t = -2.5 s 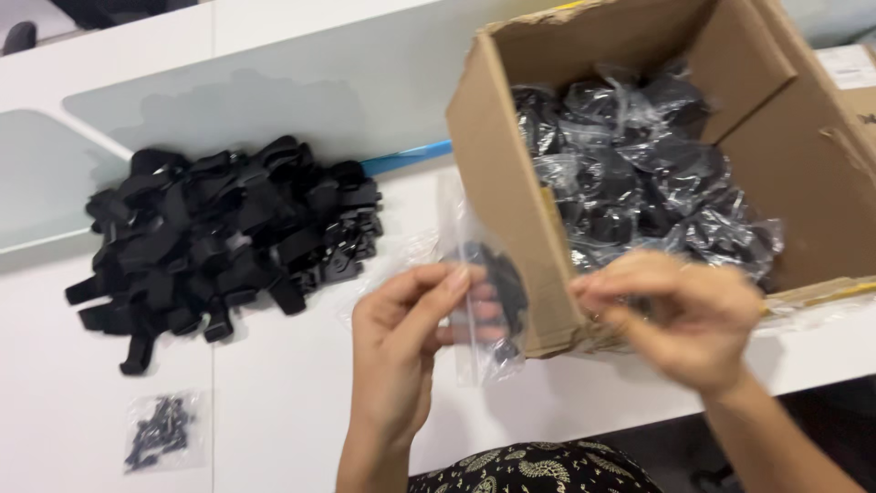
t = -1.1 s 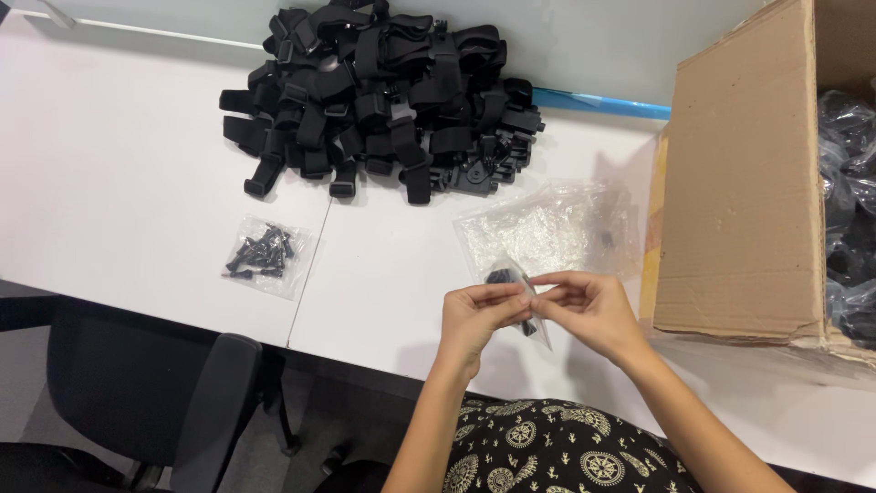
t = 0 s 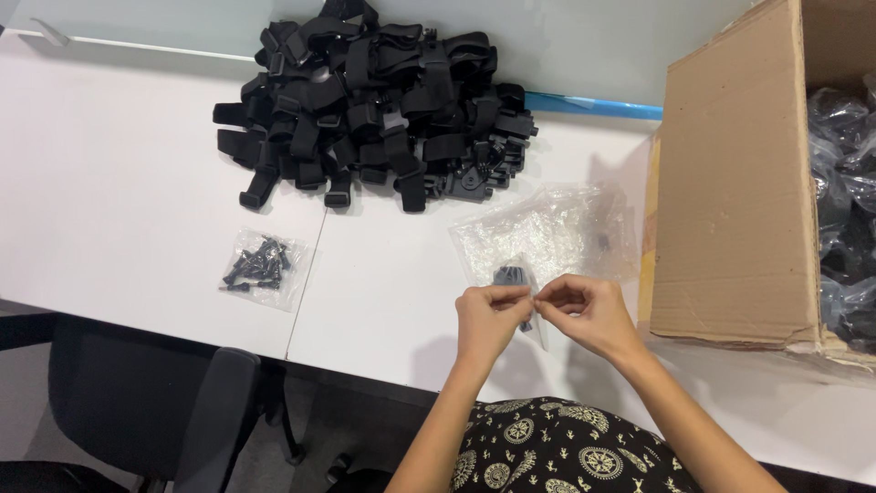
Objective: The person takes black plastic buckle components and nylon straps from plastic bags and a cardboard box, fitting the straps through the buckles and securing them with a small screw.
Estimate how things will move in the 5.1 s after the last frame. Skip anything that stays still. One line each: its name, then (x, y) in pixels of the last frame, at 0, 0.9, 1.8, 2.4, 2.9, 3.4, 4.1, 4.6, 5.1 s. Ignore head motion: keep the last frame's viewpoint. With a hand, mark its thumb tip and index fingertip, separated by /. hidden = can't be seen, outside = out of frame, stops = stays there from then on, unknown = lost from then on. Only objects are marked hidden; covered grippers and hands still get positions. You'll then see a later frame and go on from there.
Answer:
clear plastic zip bag: (523, 304) (534, 310) (517, 300) (501, 311) (504, 278) (499, 295) (446, 293) (426, 287) (408, 290)
black strap with buckle mount: (513, 289) (529, 294) (505, 300) (491, 292) (491, 273) (480, 290) (488, 294) (532, 262) (497, 304)
small black thumb screw: hidden hidden hidden hidden hidden (517, 280) (525, 275) (573, 251) (534, 314)
left hand: (527, 299)/(525, 287) (532, 309)/(530, 298) (485, 303)/(477, 289) (507, 305)/(499, 294) (519, 309)/(521, 291) (431, 259)/(463, 262) (406, 276)/(425, 281) (395, 290)/(375, 298) (486, 296)/(488, 267)
right hand: (540, 303)/(539, 297) (539, 317)/(542, 305) (554, 296)/(545, 288) (528, 329)/(496, 322) (494, 316)/(470, 287) (500, 318)/(490, 263) (507, 296)/(498, 285) (546, 278)/(546, 255) (538, 313)/(517, 306)

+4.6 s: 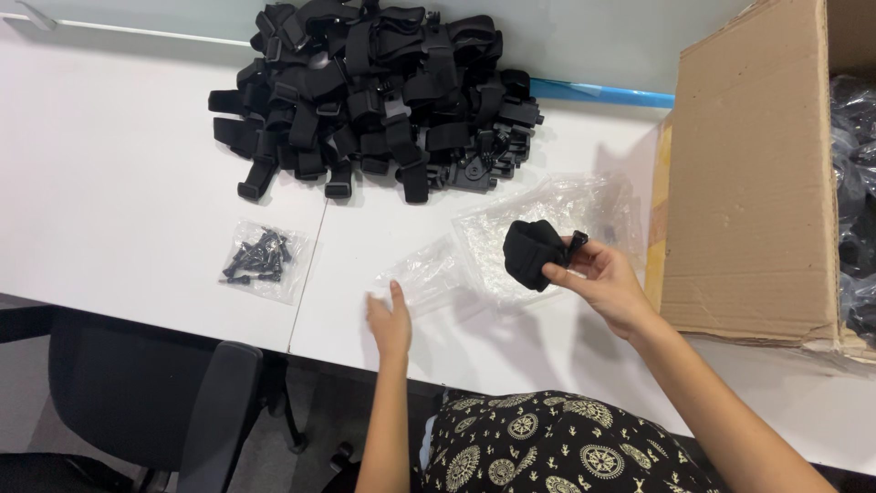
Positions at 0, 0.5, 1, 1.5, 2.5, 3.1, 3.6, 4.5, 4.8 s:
black strap with buckle mount: (534, 253) (498, 296) (489, 287) (496, 301) (511, 321) (507, 307) (506, 306) (480, 305) (462, 311)
small black thumb screw: (576, 242) (537, 307) (522, 278) (515, 280) (531, 285) (529, 280) (535, 275) (509, 279) (499, 280)
left hand: (393, 281)/(372, 288) (488, 288)/(490, 258) (506, 286)/(468, 250) (498, 296)/(495, 272) (516, 308)/(509, 283) (518, 294)/(508, 273) (512, 292)/(504, 271) (482, 295)/(477, 275) (466, 301)/(459, 280)
right hand: (548, 269)/(548, 247) (541, 306)/(519, 299) (520, 286)/(516, 272) (526, 281)/(516, 290) (544, 299)/(530, 281) (547, 278)/(535, 274) (559, 275)/(549, 261) (534, 288)/(523, 273) (517, 259)/(500, 263)

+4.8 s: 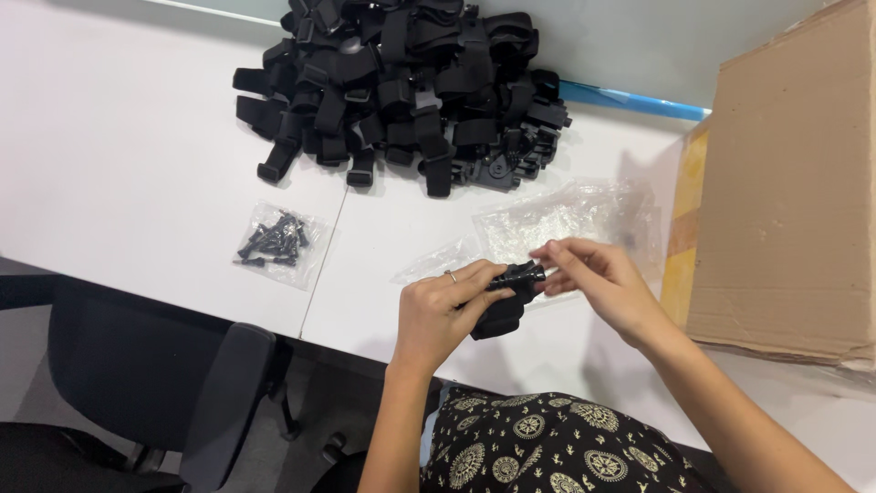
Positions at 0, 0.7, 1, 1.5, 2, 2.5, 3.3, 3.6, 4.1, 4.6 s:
black strap with buckle mount: (501, 301) (435, 310) (402, 308) (350, 321) (324, 322) (330, 328) (293, 322) (294, 320) (292, 321) (318, 315)
small black thumb screw: (534, 274) (469, 280) (424, 279) (370, 292) (354, 291) (347, 299) (337, 256) (333, 255) (318, 244) hidden
left hand: (505, 292)/(500, 270) (442, 300)/(435, 278) (408, 298)/(399, 276) (357, 311)/(347, 291) (328, 316)/(317, 295) (332, 325)/(323, 303) (292, 320)/(280, 305) (293, 317)/(284, 302) (292, 319)/(282, 306) (300, 304)/(290, 289)
right hand: (555, 253)/(535, 257) (469, 265)/(461, 276) (427, 286)/(422, 274) (374, 285)/(378, 291) (355, 272)/(357, 288) (367, 303)/(365, 301) (344, 252)/(349, 251) (342, 251)/(345, 251) (324, 239)/(324, 233) (332, 264)/(330, 300)

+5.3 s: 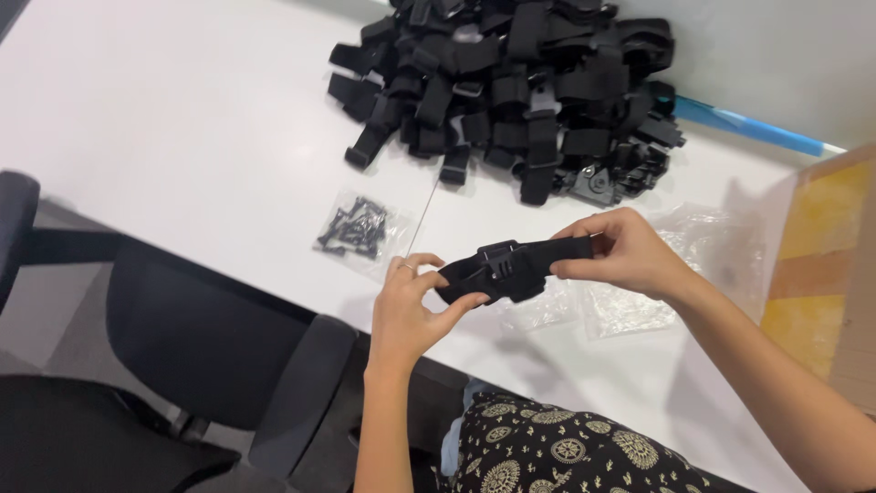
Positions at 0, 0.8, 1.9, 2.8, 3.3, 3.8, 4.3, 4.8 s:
clear plastic zip bag: (537, 307) (537, 307) (537, 307) (550, 299) (597, 300) (652, 275) (672, 287) (676, 297)
black strap with buckle mount: (508, 270) (575, 168) (574, 65) stops
left hand: (479, 301)/(443, 293) (534, 158)/(509, 148) (500, 224)/(483, 229) (505, 265)/(504, 283) (526, 265)/(529, 270) (554, 269)/(551, 263) (582, 262)/(583, 256) (601, 283)/(602, 280)
right hand: (557, 269)/(577, 267) (633, 176)/(641, 167) (584, 197)/(596, 169) (592, 280)/(576, 259) (654, 298)/(641, 257) (701, 294)/(724, 249) (747, 265)/(728, 266) (715, 248)/(695, 251)

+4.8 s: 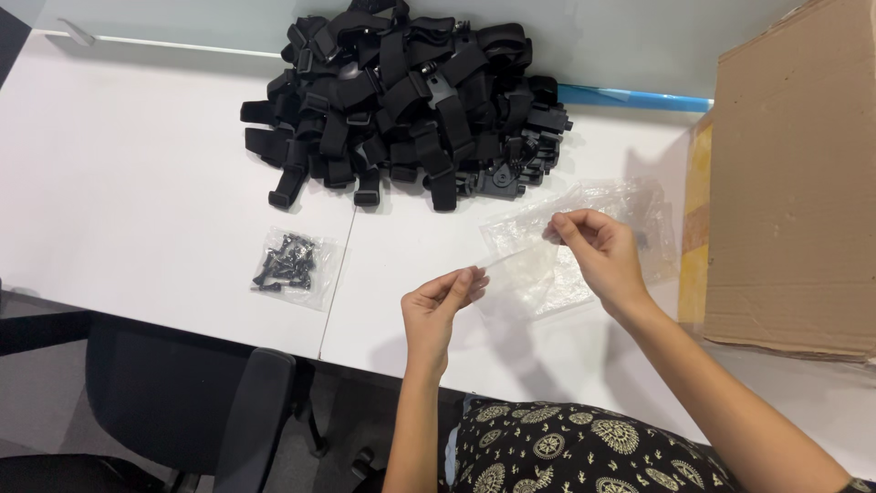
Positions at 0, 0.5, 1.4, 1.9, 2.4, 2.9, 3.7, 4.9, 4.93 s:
clear plastic zip bag: (527, 271) (511, 304) (505, 295) (523, 329) (561, 278) (561, 265) (584, 237) stops
left hand: (466, 273)/(474, 270) (447, 261)/(454, 259) (451, 272)/(451, 266) (503, 292)/(498, 279) (526, 271)/(524, 268) (528, 257)/(510, 237) (650, 234)/(649, 201) (820, 317)/(828, 303) (823, 316)/(832, 304)
right hand: (558, 221)/(550, 227) (524, 256)/(522, 260) (549, 254)/(539, 263) (531, 283)/(522, 278) (587, 268)/(599, 233) (586, 251)/(582, 231) (664, 263)/(655, 235) outside outside

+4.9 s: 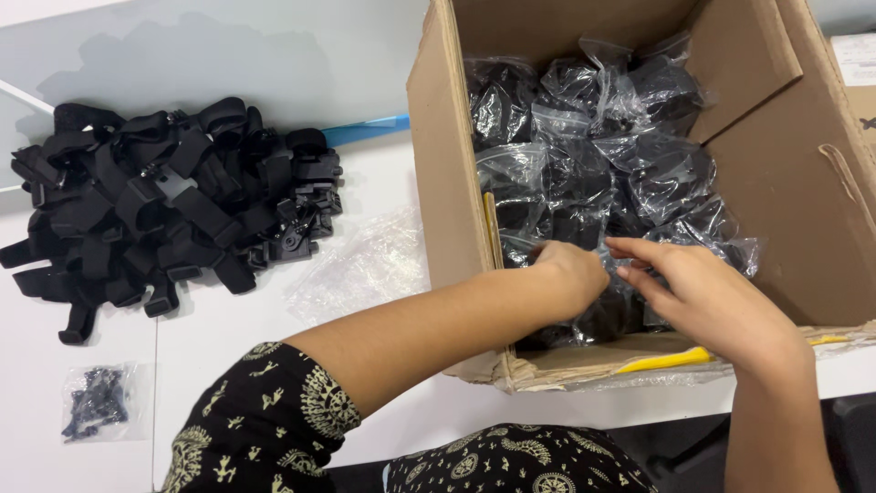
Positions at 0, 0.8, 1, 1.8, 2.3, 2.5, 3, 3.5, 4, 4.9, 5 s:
clear zip bag containing a black strap mount: (591, 281) (652, 252) (641, 248) (435, 309) (307, 369) (326, 379) (321, 404) (310, 407) (300, 398) (312, 421) (309, 415)
left hand: (570, 305)/(581, 286) (663, 213)/(669, 198) (641, 184)/(648, 173) (354, 281)/(385, 247) (239, 358)/(246, 335) (276, 381)/(288, 364) (307, 398)/(311, 396) (301, 401)/(313, 395) (272, 416)/(274, 410) (298, 414)/(298, 402) (258, 403)/(266, 386)
right hand: (622, 272)/(614, 240) (656, 230)/(663, 192) (669, 212)/(666, 193) (547, 287)/(515, 279) (336, 347)/(327, 343) (336, 364)/(332, 351) (323, 399)/(326, 379) (326, 390)/(338, 368) (344, 363)/(340, 361) (329, 392)/(316, 373) (327, 396)/(320, 378)

